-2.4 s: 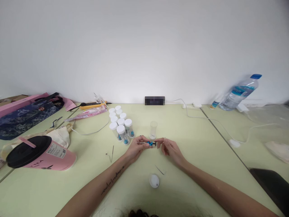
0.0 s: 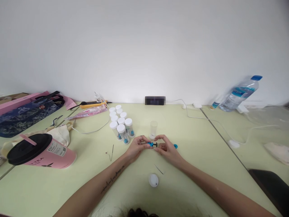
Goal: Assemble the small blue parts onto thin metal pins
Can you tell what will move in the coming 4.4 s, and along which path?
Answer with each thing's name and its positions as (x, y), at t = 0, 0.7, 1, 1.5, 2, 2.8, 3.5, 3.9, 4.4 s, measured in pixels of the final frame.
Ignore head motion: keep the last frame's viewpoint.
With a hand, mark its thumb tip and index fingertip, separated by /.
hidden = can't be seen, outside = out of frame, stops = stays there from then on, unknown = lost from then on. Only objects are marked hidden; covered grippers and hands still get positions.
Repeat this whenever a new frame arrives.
right hand: (155, 147)/(156, 141) (156, 147)/(156, 146) (156, 147)/(156, 144) (163, 141)/(155, 148) (162, 141)/(155, 149) (161, 140)/(156, 151) (154, 149)/(157, 149) (155, 148)/(157, 148) (156, 148)/(157, 145)

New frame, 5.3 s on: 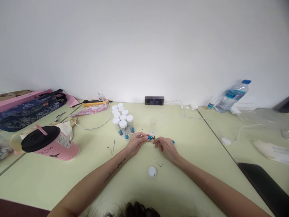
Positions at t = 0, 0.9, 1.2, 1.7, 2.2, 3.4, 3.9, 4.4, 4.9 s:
right hand: (160, 136)/(154, 144) (157, 139)/(157, 147) (155, 141)/(155, 142) (156, 140)/(156, 147) (156, 139)/(157, 150) (155, 141)/(156, 142) (155, 140)/(157, 145) (153, 143)/(157, 143) (155, 141)/(158, 146)

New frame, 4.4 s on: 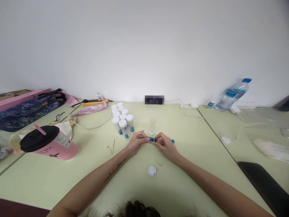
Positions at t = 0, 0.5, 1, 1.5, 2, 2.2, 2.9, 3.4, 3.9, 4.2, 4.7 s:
right hand: (153, 142)/(157, 142) (154, 140)/(158, 145) (153, 142)/(156, 141) (156, 138)/(157, 146) (158, 136)/(157, 143) (156, 138)/(156, 143) (155, 140)/(156, 143) (154, 141)/(156, 142) (154, 141)/(156, 142) (156, 138)/(158, 148) (155, 140)/(156, 145)

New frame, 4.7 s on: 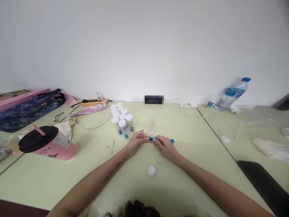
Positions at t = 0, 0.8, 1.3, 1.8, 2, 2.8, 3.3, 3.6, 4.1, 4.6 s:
right hand: (155, 139)/(156, 144) (156, 138)/(157, 146) (156, 138)/(157, 147) (154, 140)/(156, 144) (154, 141)/(156, 141) (154, 141)/(155, 142) (158, 136)/(156, 140) stops

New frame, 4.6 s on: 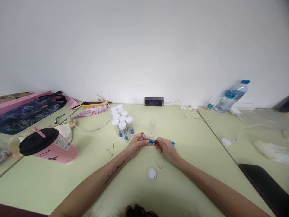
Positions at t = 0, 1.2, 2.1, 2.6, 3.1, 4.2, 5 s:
right hand: (159, 138)/(157, 148) (159, 138)/(155, 141) (161, 137)/(154, 139) (160, 137)/(154, 140) (155, 143)/(155, 142) (155, 140)/(157, 146) (155, 141)/(155, 141)

